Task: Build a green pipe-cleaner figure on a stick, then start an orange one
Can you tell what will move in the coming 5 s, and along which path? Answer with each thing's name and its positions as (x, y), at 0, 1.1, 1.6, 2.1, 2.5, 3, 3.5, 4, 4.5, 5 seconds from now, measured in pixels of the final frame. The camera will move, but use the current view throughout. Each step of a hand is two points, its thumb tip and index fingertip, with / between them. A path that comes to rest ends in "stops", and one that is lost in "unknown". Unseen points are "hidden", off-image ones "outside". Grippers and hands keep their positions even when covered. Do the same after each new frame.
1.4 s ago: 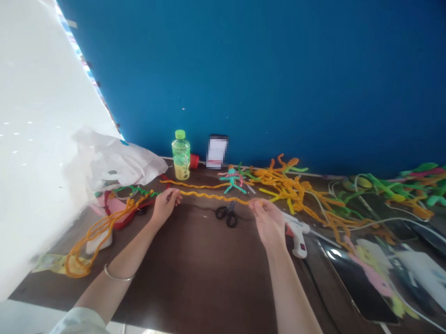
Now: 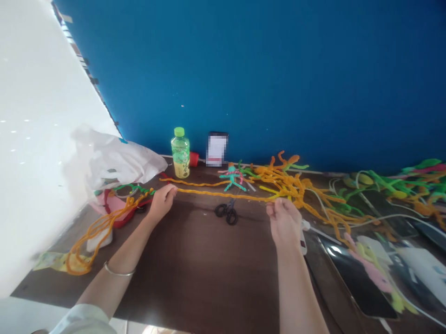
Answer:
orange pipe cleaner: (196, 184) (194, 183) (193, 181) (198, 184) (209, 187) (217, 183) (218, 186) (214, 188) (213, 193) (205, 238)
orange pipe cleaner: (223, 195) (197, 184) (196, 183) (201, 185) (210, 189) (216, 192) (216, 198) (213, 198) (213, 199) (204, 243)
left hand: (175, 189)/(174, 197) (158, 177)/(158, 181) (162, 181)/(163, 183) (165, 183)/(168, 185) (169, 179)/(171, 177) (176, 177)/(174, 175) (179, 177)/(180, 176) (171, 176)/(185, 175) (176, 179)/(179, 182) (184, 183)/(181, 187)
right hand: (276, 196)/(274, 203) (231, 185)/(229, 186) (232, 186)/(230, 186) (238, 190)/(237, 191) (252, 198)/(254, 200) (258, 206)/(262, 208) (259, 206)/(262, 208) (255, 208)/(258, 210) (255, 207)/(257, 211) (252, 212)/(246, 214)

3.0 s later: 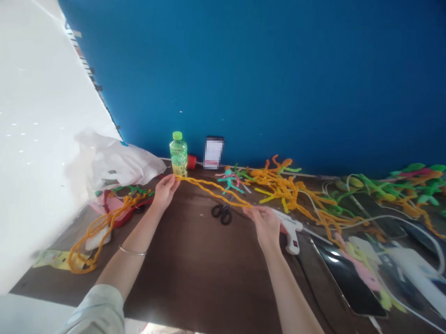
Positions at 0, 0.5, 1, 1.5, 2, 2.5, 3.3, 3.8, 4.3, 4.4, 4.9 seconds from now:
orange pipe cleaner: (213, 185) (214, 187) (210, 189) (209, 194) (200, 237) (205, 257) (213, 218) (216, 215) (220, 213) (223, 214) (217, 216)
orange pipe cleaner: (212, 193) (212, 199) (209, 198) (209, 199) (200, 243) (203, 262) (216, 219) (226, 224) (233, 224) (235, 226) (224, 227)
left hand: (173, 178)/(172, 177) (177, 179)/(178, 178) (169, 178)/(183, 176) (174, 181)/(177, 183) (182, 184)/(178, 188) (198, 195)/(196, 197) (193, 186)/(206, 188) (204, 195)/(207, 191) (203, 196)/(200, 190) (202, 194)/(199, 191) (199, 191)/(204, 191)
right hand: (252, 206)/(255, 208) (252, 206)/(255, 208) (248, 208)/(251, 210) (248, 207)/(251, 211) (245, 212)/(240, 213) (205, 238)/(193, 236) (213, 221)/(208, 223) (218, 217)/(216, 226) (223, 215)/(219, 218) (224, 214)/(221, 222) (215, 220)/(215, 232)

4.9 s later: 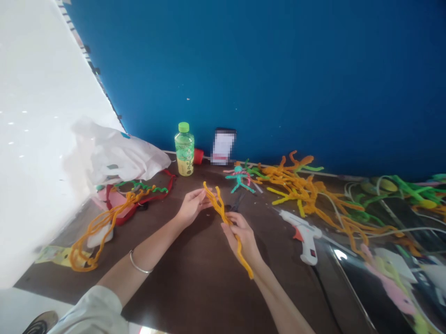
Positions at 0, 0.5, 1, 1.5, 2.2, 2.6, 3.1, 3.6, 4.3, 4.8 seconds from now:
orange pipe cleaner: (226, 220) (224, 221) (224, 217) (224, 207) (222, 209) (221, 209) (223, 208) (224, 209) (221, 212) (215, 212)
orange pipe cleaner: (233, 232) (234, 231) (236, 231) (246, 221) (251, 224) (247, 227) (252, 225) (255, 229) (251, 229) (242, 225)
left hand: (207, 190)/(212, 190) (211, 196)/(215, 193) (210, 194)/(214, 192) (204, 189)/(209, 187) (202, 189)/(205, 186) (202, 188)/(205, 186) (203, 188)/(207, 185) (205, 190)/(209, 186) (204, 189)/(207, 189) (196, 184)/(197, 185)
right hand: (224, 224)/(223, 236) (223, 225)/(225, 240) (225, 223)/(228, 235) (235, 220)/(235, 219) (235, 219)/(233, 219) (232, 222)/(232, 225) (235, 219)/(235, 224) (235, 221)/(237, 227) (231, 224)/(235, 227) (238, 222)/(235, 221)

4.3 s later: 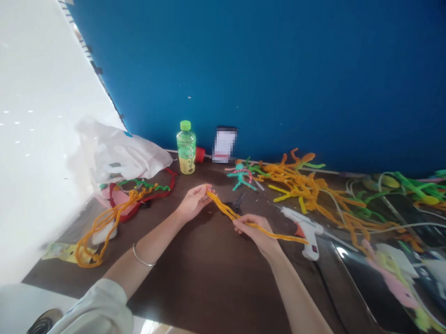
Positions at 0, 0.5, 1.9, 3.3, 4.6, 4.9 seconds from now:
orange pipe cleaner: (254, 225) (245, 221) (223, 214) (219, 208) stops
left hand: (206, 187)/(209, 186) (198, 182)/(199, 183) (209, 189)/(213, 187) (201, 185)/(201, 186) stops
right hand: (233, 221)/(237, 224) (240, 218)/(238, 217) (226, 216)/(222, 229) (227, 216)/(231, 222) (222, 220)/(235, 204) (223, 220)/(228, 216)

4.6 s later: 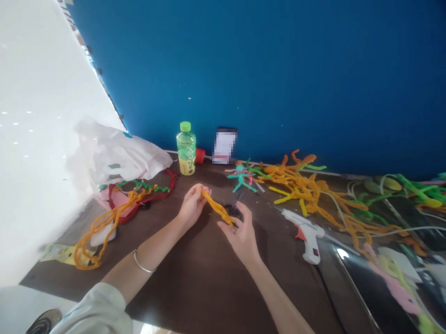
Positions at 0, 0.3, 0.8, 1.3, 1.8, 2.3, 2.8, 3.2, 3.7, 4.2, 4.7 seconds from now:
orange pipe cleaner: (217, 209) (218, 209) (218, 211) (220, 214) (216, 212) (218, 207) (221, 196) (212, 191) (214, 183) (213, 182) (231, 208)
orange pipe cleaner: (220, 209) (221, 210) (221, 210) (222, 213) (218, 213) (220, 208) (228, 195) (248, 192) (229, 202) (230, 204) (243, 214)
left hand: (202, 186)/(202, 188) (201, 186)/(202, 188) (203, 187)/(204, 188) (206, 189)/(207, 191) (203, 187)/(203, 188) (202, 186)/(201, 187) (228, 211)/(231, 209) (215, 196)/(216, 195) (211, 194)/(209, 191) (208, 193)/(206, 190) (221, 208)/(225, 208)
right hand: (222, 222)/(235, 206) (223, 222)/(228, 218) (223, 225)/(227, 223) (221, 222)/(223, 218) (221, 229)/(220, 231) (228, 219)/(227, 227) (233, 216)/(228, 222) (248, 214)/(240, 212) (241, 221)/(235, 225) (255, 217)/(244, 224) (239, 216)/(232, 220)

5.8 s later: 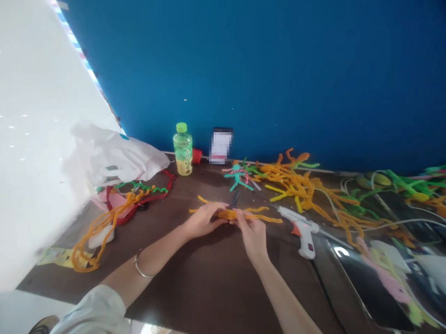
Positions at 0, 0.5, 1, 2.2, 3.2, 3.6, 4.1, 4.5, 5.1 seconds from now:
orange pipe cleaner: (219, 212) (216, 206) (210, 200) (217, 216) (202, 237) (201, 242) (207, 224) (211, 219) (207, 214)
orange pipe cleaner: (245, 214) (251, 213) (247, 209) (251, 224) (245, 231) (247, 230) (250, 226) (237, 222) (244, 245)
left hand: (225, 220)/(230, 212) (221, 212)/(227, 199) (215, 204)/(218, 202) (227, 215)/(226, 220) (212, 234)/(211, 243) (215, 236)/(209, 239) (219, 228)/(216, 227) (215, 220)/(221, 223) (213, 229)/(219, 228)
right hand: (238, 211)/(232, 211) (251, 208)/(244, 209) (248, 208)/(243, 208) (239, 223)/(229, 218) (228, 236)/(218, 231) (231, 239)/(218, 234) (231, 228)/(221, 225) (229, 221)/(228, 229) (226, 223)/(232, 229)

